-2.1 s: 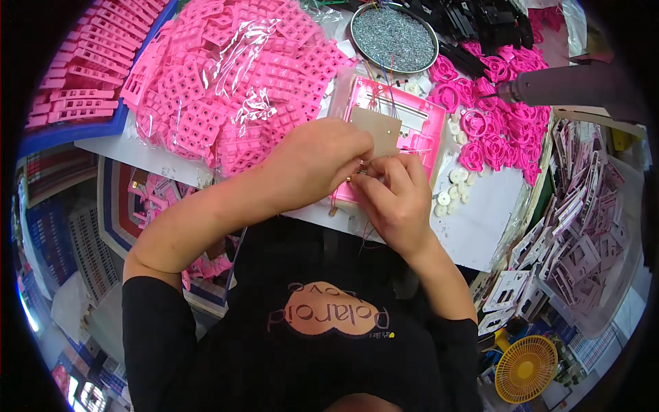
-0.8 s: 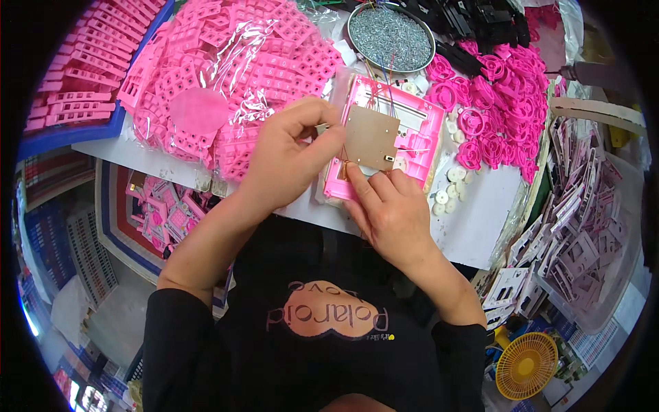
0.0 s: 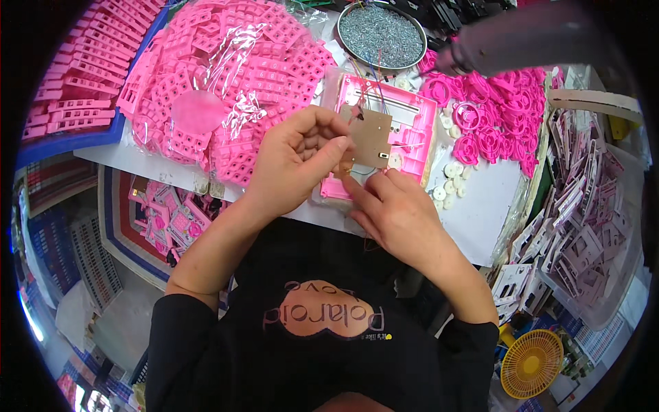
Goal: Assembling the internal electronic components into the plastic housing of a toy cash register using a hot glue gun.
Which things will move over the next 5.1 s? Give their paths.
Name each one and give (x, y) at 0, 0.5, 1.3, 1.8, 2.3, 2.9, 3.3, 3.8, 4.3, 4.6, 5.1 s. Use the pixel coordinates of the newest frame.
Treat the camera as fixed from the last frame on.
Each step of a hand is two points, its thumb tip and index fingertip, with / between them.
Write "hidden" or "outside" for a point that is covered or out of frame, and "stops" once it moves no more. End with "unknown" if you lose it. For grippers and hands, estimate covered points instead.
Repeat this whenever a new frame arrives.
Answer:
left hand: (341, 142)/(346, 131) (348, 158)/(353, 150) (382, 199)/(395, 190) (365, 211)/(379, 202) (364, 218)/(398, 206) (369, 204)/(387, 188) (366, 92)/(349, 75) (376, 90)/(373, 79) (379, 107)/(384, 97) (382, 103)/(384, 93) (392, 128)/(391, 123)
right hand: (357, 210)/(348, 178) (366, 208)/(358, 181) (410, 200)/(410, 192) (404, 210)/(406, 202) (403, 215)/(404, 205) (387, 100)/(400, 102) (395, 117)/(401, 118) (372, 149)/(369, 127) (412, 127)/(418, 123) (401, 132)/(404, 129) (399, 157)/(403, 157)

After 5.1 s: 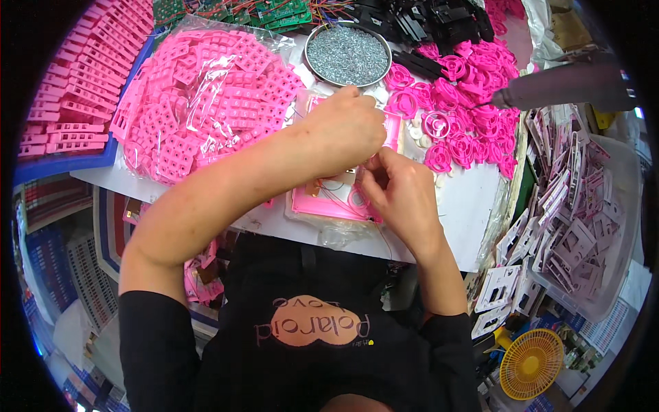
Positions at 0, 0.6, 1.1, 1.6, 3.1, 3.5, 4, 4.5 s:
left hand: (361, 144)/(360, 138) (356, 127)/(352, 119) (352, 128)/(356, 123) (359, 132)/(358, 124) (347, 122)/(340, 112) (349, 136)/(346, 126) (347, 145)/(347, 136) (335, 138)/(333, 132)
right hand: (367, 171)/(373, 171) (381, 156)/(385, 150) (370, 143)/(373, 137) (377, 162)/(369, 149) (354, 127)/(358, 118) (366, 139)/(366, 123) (369, 160)/(352, 119) (434, 78)/(442, 57)

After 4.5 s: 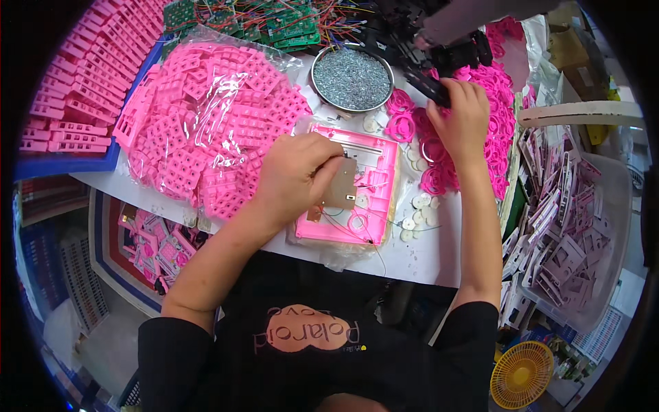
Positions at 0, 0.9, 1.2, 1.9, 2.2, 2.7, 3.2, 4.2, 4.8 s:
black plastic mechanism: (427, 87) (348, 178) (347, 179) (340, 184) (339, 185) (340, 181) stops
gray electric screwdriver: (474, 14) (474, 14) (474, 14) (474, 14) (474, 14) (474, 14) (502, 62) (503, 252) (499, 220)
left hand: (338, 161)/(337, 156) (334, 166)/(336, 158) (333, 169)/(336, 160) (335, 170)/(329, 164) (332, 172)/(327, 165) (350, 104)/(344, 99) (365, 80)/(353, 76) (343, 202)/(347, 195) (332, 196)/(329, 165)
right hand: (434, 103)/(442, 83) (366, 194)/(364, 161) (366, 197)/(361, 164) (365, 200)/(350, 175) (364, 197)/(350, 175) (477, 192)/(492, 173) (467, 58)/(446, 23) (452, 288)/(454, 222) (424, 219)/(432, 173)

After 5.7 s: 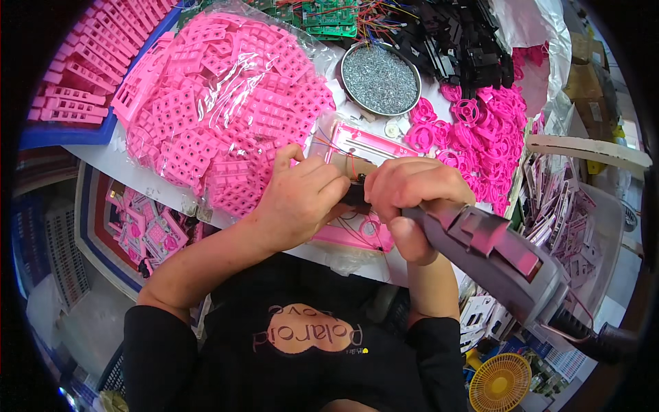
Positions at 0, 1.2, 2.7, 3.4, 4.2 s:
pink toy housing with circuit board and wires: (366, 187) (366, 187) (366, 187) (366, 187) (136, 269)
black plastic mechanism: (359, 193) (376, 150) (379, 149) (379, 149) (131, 248)
gray electric screwdriver: (479, 250) (586, 104) (534, 232) (490, 140) (521, 89)
left hand: (341, 212)/(342, 190) (353, 196)/(359, 145) (387, 196)/(388, 190) (369, 164)/(376, 145) (123, 281)/(121, 237)
right hand: (380, 219)/(397, 200) (393, 169)/(400, 142) (508, 228)/(521, 174) (424, 116)/(434, 122) (473, 149)/(480, 125)

